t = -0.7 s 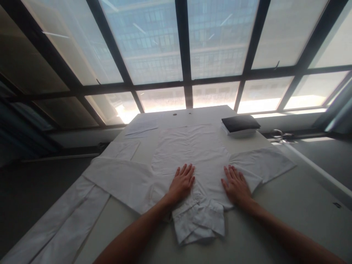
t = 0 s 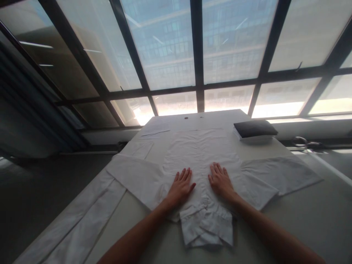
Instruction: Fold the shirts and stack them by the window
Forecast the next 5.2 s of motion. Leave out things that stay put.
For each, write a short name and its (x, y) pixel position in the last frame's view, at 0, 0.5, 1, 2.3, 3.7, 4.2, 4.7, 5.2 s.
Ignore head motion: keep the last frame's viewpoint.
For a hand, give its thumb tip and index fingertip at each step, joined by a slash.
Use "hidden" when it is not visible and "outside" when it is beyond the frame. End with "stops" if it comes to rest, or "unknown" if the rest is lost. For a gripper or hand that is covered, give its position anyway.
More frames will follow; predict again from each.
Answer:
left hand: (195, 185)/(192, 172) (188, 182)/(184, 170) (207, 177)/(206, 166) (206, 177)/(205, 166) stops
right hand: (210, 176)/(211, 166) (210, 176)/(211, 166) (209, 176)/(210, 166) (214, 171)/(213, 162) (217, 158)/(218, 150) (215, 156)/(216, 149) (224, 151)/(228, 146) (203, 160)/(200, 153)

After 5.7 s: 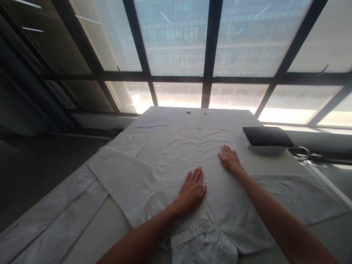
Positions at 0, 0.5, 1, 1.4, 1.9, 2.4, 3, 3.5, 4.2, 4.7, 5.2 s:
left hand: (205, 187)/(204, 172) (206, 186)/(204, 172) (203, 182)/(199, 169) (176, 173)/(171, 164) (203, 168)/(201, 159) (185, 158)/(182, 151) (190, 158)/(187, 149) (184, 152)/(183, 145) (198, 159)/(196, 150) (198, 166)/(198, 156) (195, 165)/(197, 156)
right hand: (220, 154)/(222, 147) (221, 153)/(223, 147) (206, 161)/(208, 153) (206, 161)/(207, 152) (206, 161)/(206, 153) (206, 161)/(206, 152) (206, 161)/(207, 152) (206, 161)/(207, 153) (206, 161)/(207, 152) (202, 166)/(203, 157) (217, 153)/(219, 146)

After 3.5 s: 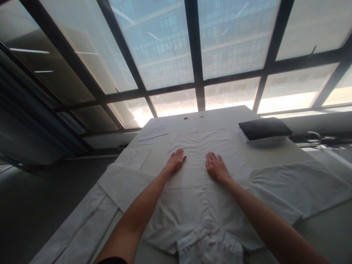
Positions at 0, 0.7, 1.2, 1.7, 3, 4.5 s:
left hand: (185, 157)/(183, 151) (199, 162)/(196, 154) (200, 169)/(198, 159) (196, 168)/(198, 159) (197, 172)/(198, 161) (201, 151)/(204, 145)
right hand: (207, 163)/(207, 154) (207, 162)/(207, 154) (204, 168)/(203, 159) (217, 153)/(219, 146) (213, 153)/(213, 146) (217, 150)/(218, 144)

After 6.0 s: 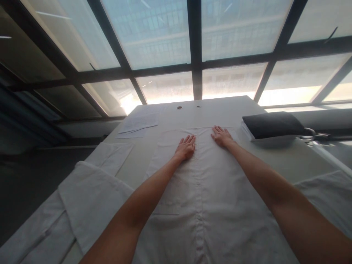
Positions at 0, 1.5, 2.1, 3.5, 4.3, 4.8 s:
left hand: (194, 144)/(195, 137) (196, 141)/(195, 134) (174, 137)/(173, 132) (206, 156)/(204, 146) (204, 156)/(204, 146) (201, 160)/(203, 149)
right hand: (212, 134)/(213, 128) (201, 144)/(202, 137) (201, 145)/(202, 137) (223, 135)/(228, 129) (222, 148)/(223, 140) (204, 167)/(205, 156)

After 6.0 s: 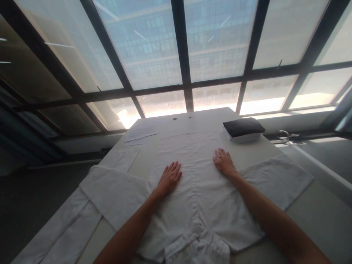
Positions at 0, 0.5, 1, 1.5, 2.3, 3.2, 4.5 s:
right hand: (215, 157)/(216, 150) (215, 158)/(215, 151) (215, 158)/(215, 151) (219, 153)/(218, 147) (294, 172)/(298, 166) (249, 167)/(245, 162) unknown

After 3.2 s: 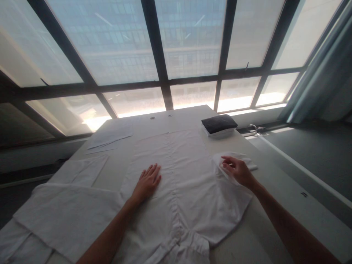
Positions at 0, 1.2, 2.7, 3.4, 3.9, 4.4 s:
left hand: (159, 176)/(160, 167) (160, 176)/(160, 167) (146, 154)/(147, 153) (135, 154)/(137, 153) (137, 160)/(136, 156) (137, 158)/(131, 154)

